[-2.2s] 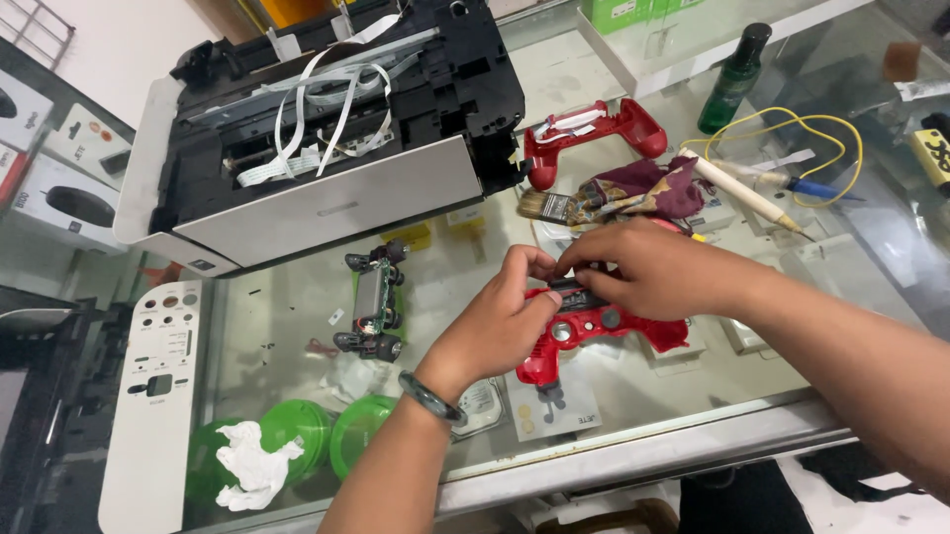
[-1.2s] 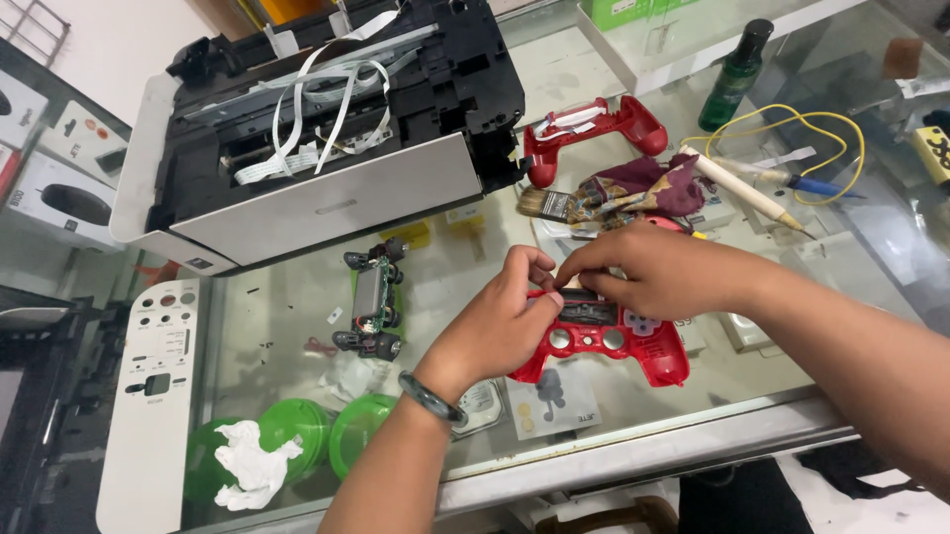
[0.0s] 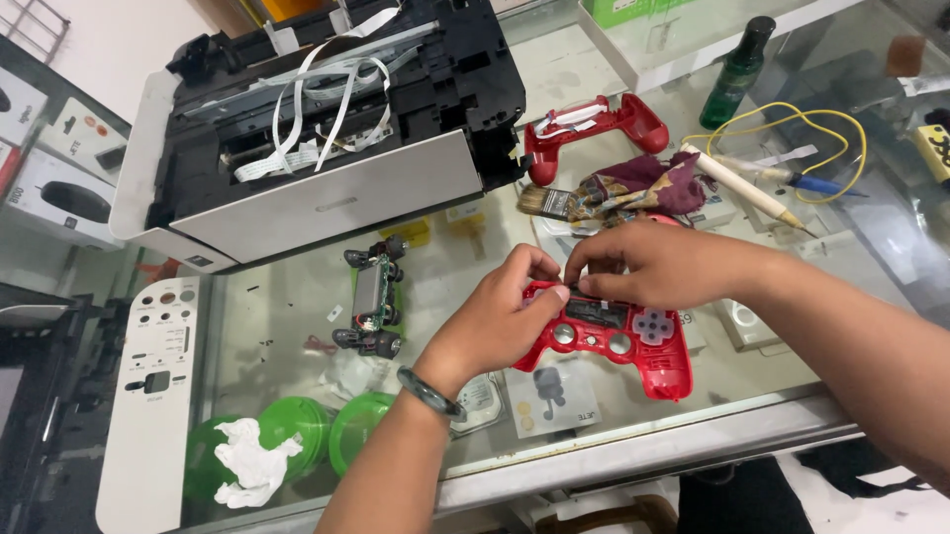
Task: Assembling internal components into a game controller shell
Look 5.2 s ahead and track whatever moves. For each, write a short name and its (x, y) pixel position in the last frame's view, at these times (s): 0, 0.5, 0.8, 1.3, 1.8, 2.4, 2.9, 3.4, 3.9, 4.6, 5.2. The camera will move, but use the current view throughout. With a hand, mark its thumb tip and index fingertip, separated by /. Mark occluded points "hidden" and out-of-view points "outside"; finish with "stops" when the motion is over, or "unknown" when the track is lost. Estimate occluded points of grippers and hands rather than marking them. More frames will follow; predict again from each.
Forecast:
red controller front shell: (594, 338) (590, 326) (587, 321) (588, 316) (586, 311) (584, 316) (585, 316) (584, 315) (583, 318) (582, 315) (573, 299)
black controller touchpad: (595, 310) (589, 292) (586, 282) (585, 273) (584, 272) (582, 263) (586, 262) (583, 261) (582, 271) (577, 269) (562, 252)
left hand: (554, 296)/(552, 274) (553, 287)/(559, 274) (555, 285)/(556, 265) (554, 282)/(557, 264) (554, 276)/(553, 261) (557, 276)/(546, 253) (554, 279)/(552, 268) (551, 278)/(553, 268) (554, 278)/(557, 270) (547, 275)/(553, 265) (534, 261)/(545, 231)
right hand: (587, 282)/(565, 288) (583, 272)/(562, 269) (590, 259)/(565, 257) (584, 263)/(562, 251) (580, 253)/(556, 247) (578, 246)/(552, 236) (585, 248)/(558, 240) (580, 253)/(556, 244) (579, 260)/(552, 257) (573, 257)/(553, 249) (565, 261)/(546, 241)

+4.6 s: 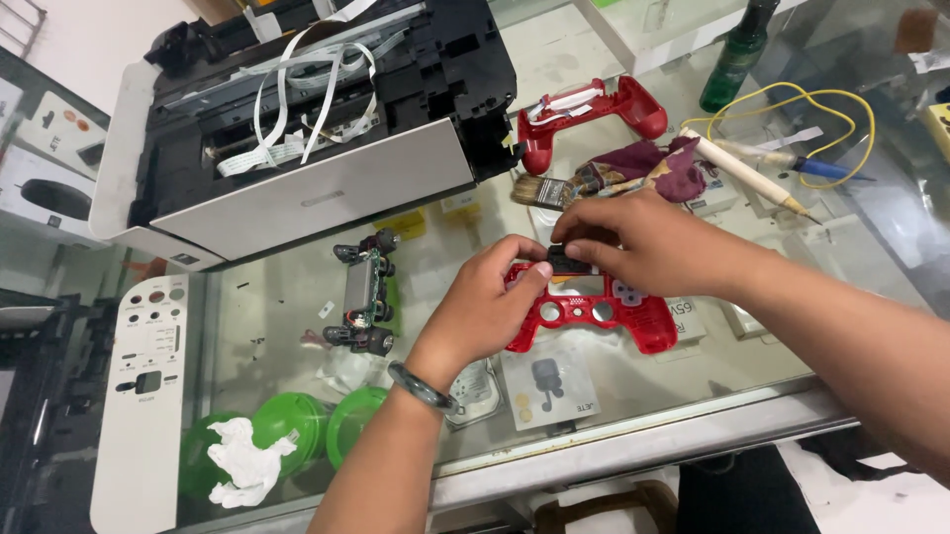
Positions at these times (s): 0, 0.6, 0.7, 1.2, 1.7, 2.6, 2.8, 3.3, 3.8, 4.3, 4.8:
red controller front shell: (579, 309) (569, 291) (569, 290) (569, 288) stops
black controller touchpad: (573, 261) (557, 244) (557, 243) (560, 240) (559, 236) (564, 236) (563, 235) (563, 238) (564, 242) (565, 240) (579, 193)
left hand: (542, 268)/(548, 257) (529, 254)/(540, 222) (528, 255)/(537, 223) (530, 252)/(535, 231) (525, 271)/(534, 238) (526, 264)/(536, 237) (527, 263)/(534, 236) (528, 265)/(536, 239) (528, 267)/(535, 241) (527, 268)/(536, 242) (530, 262)/(541, 236)
right hand: (569, 248)/(548, 241) (560, 253)/(541, 232) (558, 267)/(540, 231) (560, 261)/(540, 225) (562, 251)/(540, 218) (565, 227)/(543, 215) (567, 228)/(543, 216) (564, 233)/(544, 218) (561, 239)/(546, 228) (561, 238)/(548, 227) (576, 199)/(563, 177)

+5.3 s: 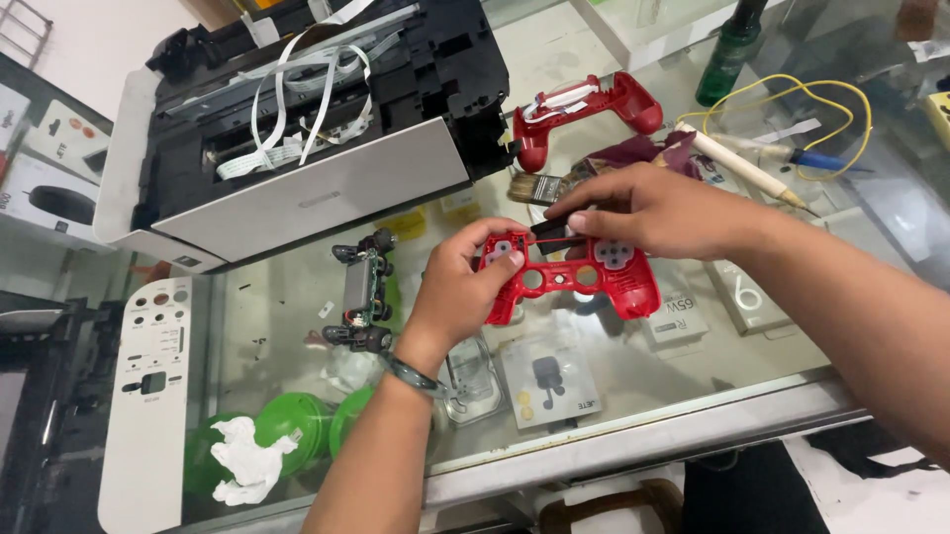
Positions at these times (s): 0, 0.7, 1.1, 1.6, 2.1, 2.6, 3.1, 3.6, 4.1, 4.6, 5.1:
red controller front shell: (561, 276) (562, 274) (566, 281) (562, 277) (574, 285) (570, 277) (572, 287) (555, 295) (533, 278) stops
black controller touchpad: (557, 233) (556, 244) (562, 250) (556, 246) (566, 255) (560, 241) (569, 255) (579, 195) (585, 196) (609, 151) (606, 155)
left hand: (514, 255)/(524, 226) (519, 255)/(528, 223) (525, 264)/(535, 232) (521, 259)/(531, 228) (536, 266)/(547, 236) (524, 259)/(533, 226) (531, 268)/(540, 238) (504, 259)/(511, 231) (476, 234)/(472, 218) (273, 254)/(269, 240) (345, 259)/(332, 270)
right hand: (576, 218)/(552, 215) (581, 226)/(558, 218) (585, 241)/(560, 229) (585, 238)/(559, 224) (592, 266)/(557, 239) (579, 247)/(551, 222) (569, 239)/(558, 235) (585, 182)/(573, 172) (597, 194)/(577, 165) (627, 137)/(593, 115) (620, 141)/(590, 119)

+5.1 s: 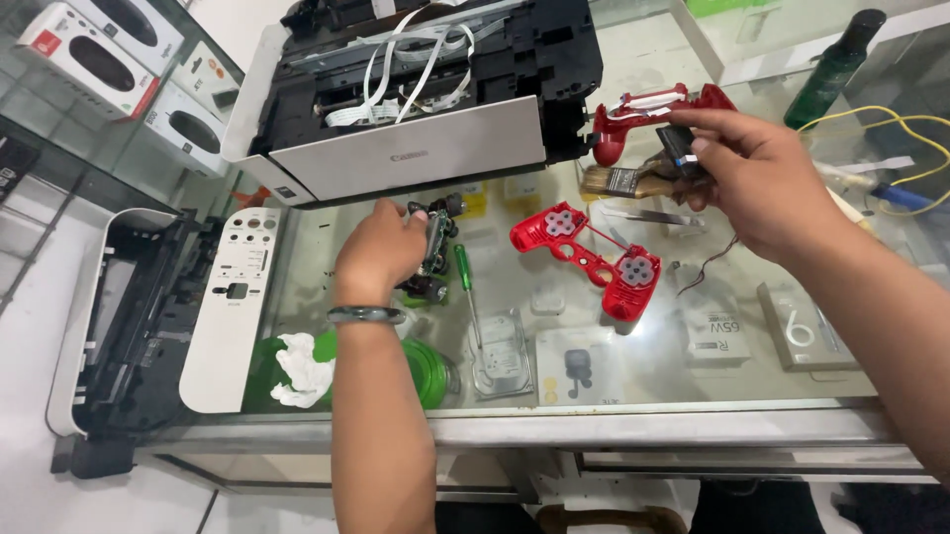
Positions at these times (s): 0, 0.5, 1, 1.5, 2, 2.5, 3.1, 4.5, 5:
red controller front shell: (585, 258) (585, 258) (585, 258) (596, 260) (593, 243) (611, 231) (633, 244) (639, 255) (637, 250)
black controller touchpad: (680, 154) (652, 173) (682, 158) (666, 166) (665, 163) (682, 137) (666, 213) (722, 162) (712, 169)
left hand: (418, 212)/(402, 222) (650, 347)/(575, 220) (568, 293)/(580, 260) (588, 260)/(583, 262) (588, 231)/(582, 235) (606, 227)/(597, 231) (628, 232)/(622, 245) (635, 248)/(627, 256) (629, 239)/(621, 251)
right hand: (697, 143)/(671, 118) (641, 206)/(637, 151) (673, 171)/(671, 130) (659, 184)/(659, 142) (660, 183)/(662, 138) (687, 163)/(690, 129) (645, 190)/(647, 218) (685, 152)/(680, 159) (670, 178)/(658, 173)

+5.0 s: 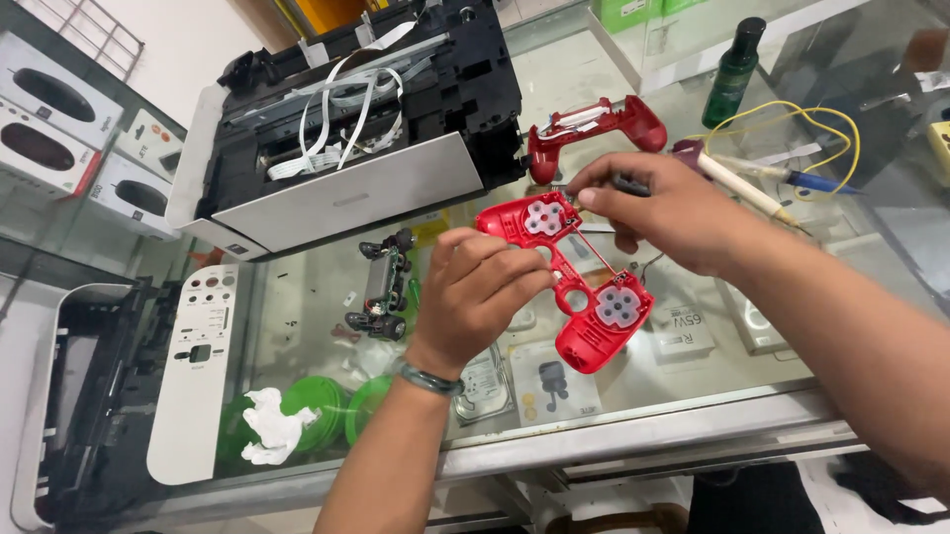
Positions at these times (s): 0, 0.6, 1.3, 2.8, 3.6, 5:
red controller front shell: (563, 276) (571, 284) (571, 280) (528, 260) (530, 252) (523, 258)
black controller touchpad: (626, 187) (620, 193) (625, 199) (598, 188) (574, 222) (556, 244)
left hand: (547, 270)/(546, 279) (556, 283)/(555, 286) (555, 279)/(558, 278) (502, 233)/(504, 220) (499, 224)/(499, 212) (506, 233)/(505, 203)
right hand: (589, 200)/(580, 196) (583, 214)/(570, 205) (587, 208)/(576, 194) (591, 208)/(599, 166) (578, 213)/(571, 206) (567, 244)/(558, 227)

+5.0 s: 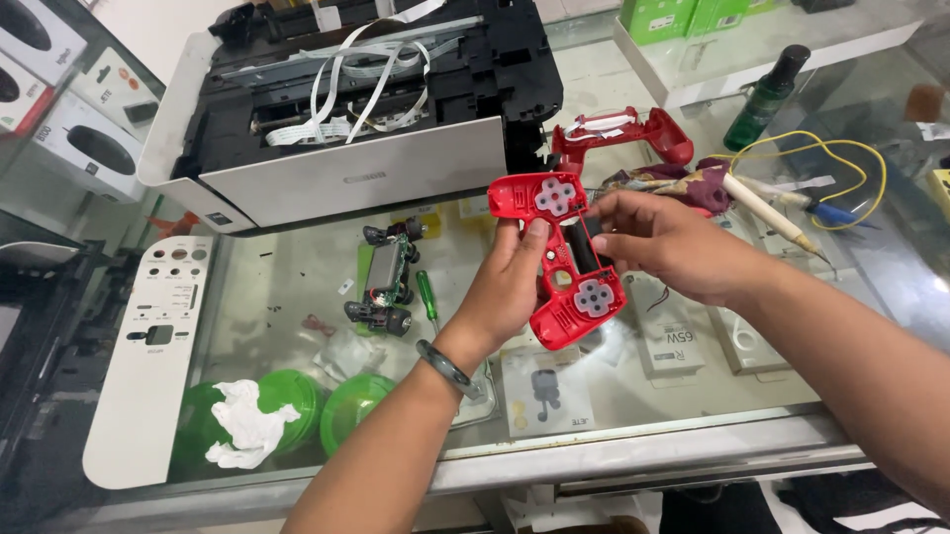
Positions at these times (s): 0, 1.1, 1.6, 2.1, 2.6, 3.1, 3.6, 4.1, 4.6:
black controller touchpad: (582, 245) (597, 227) (589, 230) (583, 239) (578, 241) (591, 229) (593, 241) (591, 252) (596, 252)
right hand: (595, 246)/(585, 228) (600, 252)/(594, 206) (598, 232)/(592, 223) (598, 242)/(598, 230) (593, 248)/(598, 239) (603, 229)/(601, 216) (601, 226)/(610, 204) (600, 227)/(596, 214) (595, 227)/(591, 215)

